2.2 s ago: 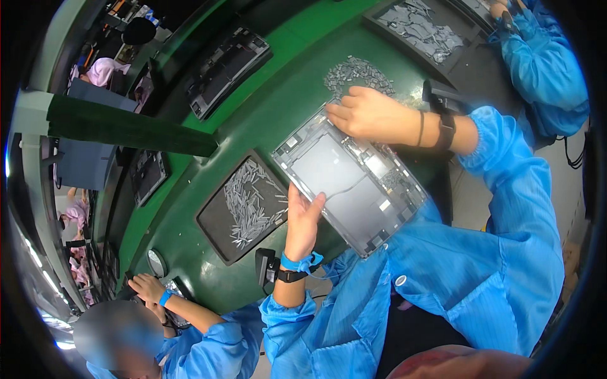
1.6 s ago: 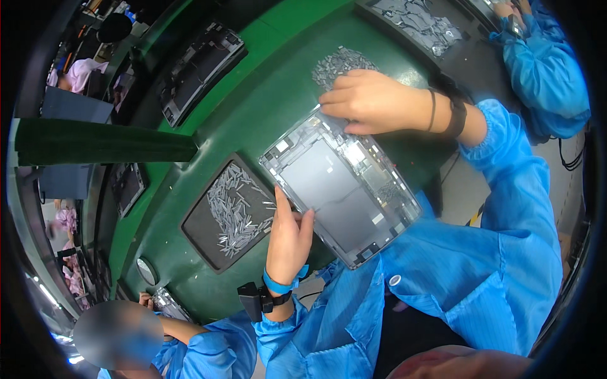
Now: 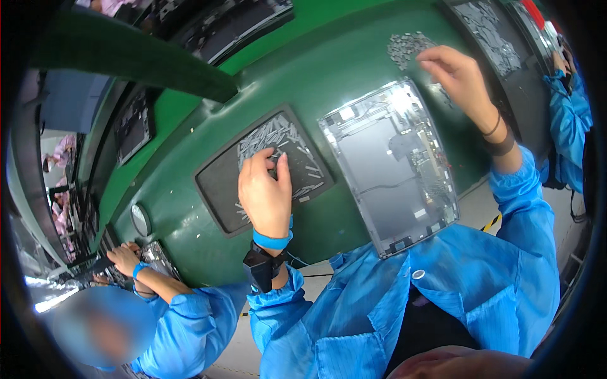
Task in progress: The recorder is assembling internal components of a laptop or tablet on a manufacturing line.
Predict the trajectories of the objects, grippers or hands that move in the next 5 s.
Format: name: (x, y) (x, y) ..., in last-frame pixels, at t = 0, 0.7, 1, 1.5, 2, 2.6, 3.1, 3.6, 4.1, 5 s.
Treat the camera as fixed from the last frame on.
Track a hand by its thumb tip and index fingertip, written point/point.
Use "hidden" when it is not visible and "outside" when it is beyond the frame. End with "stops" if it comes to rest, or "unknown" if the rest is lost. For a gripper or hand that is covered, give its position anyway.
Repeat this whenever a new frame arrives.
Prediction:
thin gray strip: (279, 154) (346, 152) (376, 145) (375, 133) (390, 122) (393, 84) hidden hidden hidden hidden
left hand: (279, 159)/(270, 154) (338, 157)/(335, 153) (375, 150)/(376, 140) (373, 143)/(372, 127) (394, 133)/(374, 104) (375, 83)/(372, 79) (385, 91)/(383, 84) (387, 91)/(384, 87) (385, 88)/(386, 79) (397, 150)/(389, 135)
right hand: (426, 64)/(420, 54) (414, 88)/(411, 82) (415, 90)/(410, 84) (412, 89)/(405, 82) (405, 120)/(395, 115) (406, 89)/(407, 82) (400, 88)/(403, 84) (403, 89)/(404, 85) (405, 87)/(408, 85) (426, 137)/(424, 128)

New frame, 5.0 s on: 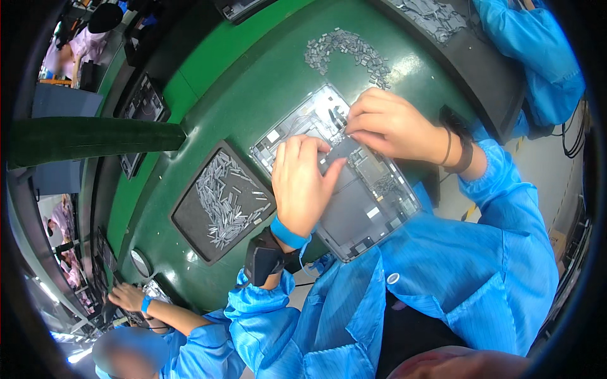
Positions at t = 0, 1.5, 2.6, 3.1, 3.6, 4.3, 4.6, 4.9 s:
open tablet chassis: (335, 173) (335, 173) (335, 173) (335, 173) (330, 178) (256, 139) (230, 54) (186, 52)
open tablet chassis: (245, 8) (245, 8) (245, 8) (245, 8) (245, 8) (209, 15) outside outside
flat gray cover plate: (341, 149) (364, 112) (326, 101) (336, 98) (325, 107) (214, 72) hidden hidden
left hand: (336, 158)/(321, 146) (322, 141)/(313, 144) (314, 98)/(312, 92) (290, 159)/(262, 131) (320, 218)/(313, 195) (246, 167)/(250, 157) (236, 61)/(241, 60) (211, 41)/(216, 29)
right hand: (361, 137)/(354, 129) (385, 120)/(381, 111) (355, 118)/(341, 105) (378, 137)/(351, 112) (384, 165)/(367, 120) outside outside outside

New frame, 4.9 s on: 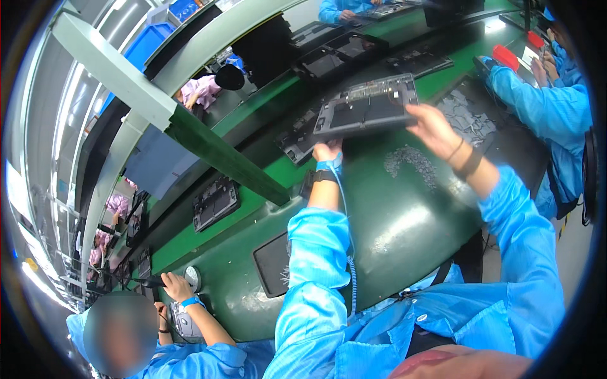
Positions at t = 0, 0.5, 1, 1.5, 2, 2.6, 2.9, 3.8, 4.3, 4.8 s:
open tablet chassis: (303, 137) (297, 153) stops
open tablet chassis: (366, 106) (384, 215) (394, 243) stops
flat gray cover plate: hidden (364, 163) (377, 182) (390, 201) (399, 220) stops
thin gray strip: hidden hidden hidden hidden hidden hidden (316, 251) (321, 238) (376, 218) (371, 214)
left hand: (319, 136)/(323, 128) (356, 223)/(351, 209) (367, 245)/(361, 229) (365, 247)/(348, 230) (345, 254)/(344, 251) (313, 263)/(314, 260) (312, 255)/(312, 251) (319, 242)/(317, 244) (373, 225)/(372, 216) (370, 220)/(366, 210)
right hand: (407, 105)/(401, 103) (452, 203)/(452, 185) (408, 198)/(403, 188) (404, 206)/(406, 204) (422, 184)/(418, 180) (403, 165)/(402, 162) (406, 161)/(406, 159) (398, 179)/(401, 177) stops

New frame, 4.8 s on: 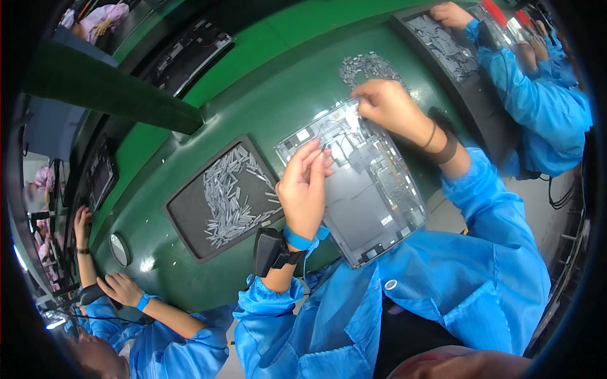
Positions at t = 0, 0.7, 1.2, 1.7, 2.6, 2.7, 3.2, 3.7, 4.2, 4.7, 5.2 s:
open tablet chassis: (353, 183) (353, 183) (353, 183) (352, 185) (360, 179) (365, 177) stops
flat gray cover plate: (361, 157) (361, 157) (361, 157) (361, 157) (361, 157) (361, 157) (358, 160) (365, 125) (354, 113) (354, 110) (365, 108)
thin gray strip: (322, 146) (330, 146) (357, 117) hidden hidden hidden hidden hidden hidden hidden hidden
left hand: (321, 156)/(314, 140) (328, 153)/(317, 135) (344, 132)/(346, 111) (340, 109)/(338, 105) (341, 111)/(340, 104) (344, 126)/(342, 117) (359, 162)/(351, 149) (348, 112)/(348, 106) (339, 109)/(339, 102) (336, 111)/(341, 103) (330, 162)/(301, 128)
right hand: (363, 103)/(356, 94) (358, 116)/(351, 108) (370, 125)/(374, 118) (357, 106)/(360, 102) (357, 102)/(357, 94) (362, 96)/(356, 84) (367, 108)/(361, 91) (387, 141)/(378, 132) (379, 131)/(370, 116) (381, 129)/(364, 112) (396, 146)/(376, 117)

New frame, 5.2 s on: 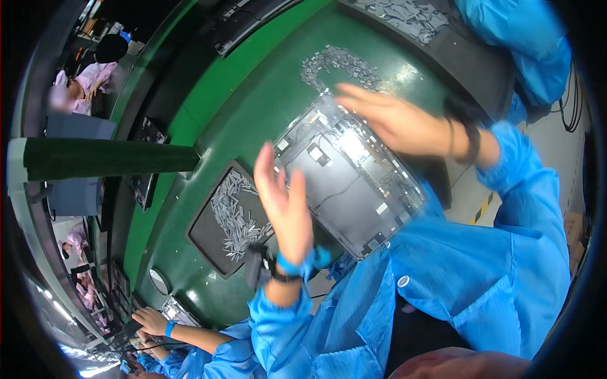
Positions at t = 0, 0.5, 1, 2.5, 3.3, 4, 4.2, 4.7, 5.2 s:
open tablet chassis: (345, 174) (339, 188) (275, 146) (179, 93) stops
open tablet chassis: (251, 24) (251, 24) (238, 24) (338, 179) (343, 182) stops
flat gray cover plate: (328, 105) (324, 118) (233, 74) hidden hidden hidden hidden hidden hidden
flat gray cover plate: hidden hidden hidden (319, 110) (331, 158) stops
left hand: (302, 171)/(270, 146) (335, 229)/(325, 206) (256, 191)/(253, 169) (314, 202)/(304, 182) (302, 141)/(301, 127) (284, 198)/(279, 192) (245, 226)/(242, 224) (248, 218)/(238, 214) (244, 222)/(241, 222)
right hand: (373, 133)/(341, 111) (377, 151)/(356, 100) (274, 2)/outside (343, 113)/(318, 84) (345, 104)/(343, 100) (332, 68)/(332, 61) (331, 67)/(333, 64) (340, 100)/(335, 99) (323, 105)/(324, 100)

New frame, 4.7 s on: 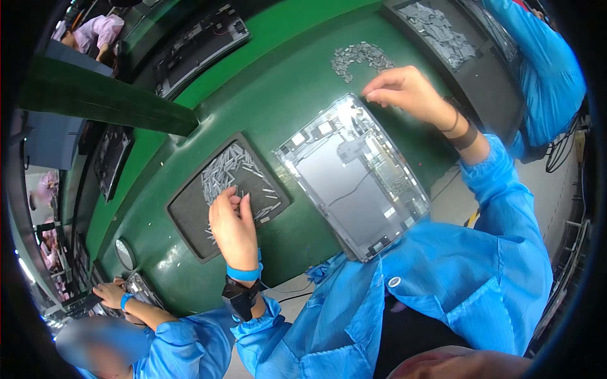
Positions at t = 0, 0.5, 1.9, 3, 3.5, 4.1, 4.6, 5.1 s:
thin gray strip: hidden (241, 194) (334, 170) (338, 153) (346, 99) hidden hidden hidden
left hand: (245, 196)/(236, 189) (240, 199)/(236, 199) (333, 176)/(332, 169) (338, 162)/(321, 142) (314, 110)/(312, 103) (332, 107)/(330, 103) (334, 121)/(330, 111) (347, 137)/(341, 132)
right hand: (372, 95)/(366, 94) (352, 96)/(353, 93) (357, 101)/(348, 93) (351, 152)/(341, 148) (356, 96)/(352, 91) (345, 100)/(348, 96) (354, 103)/(350, 97) (386, 136)/(376, 130)

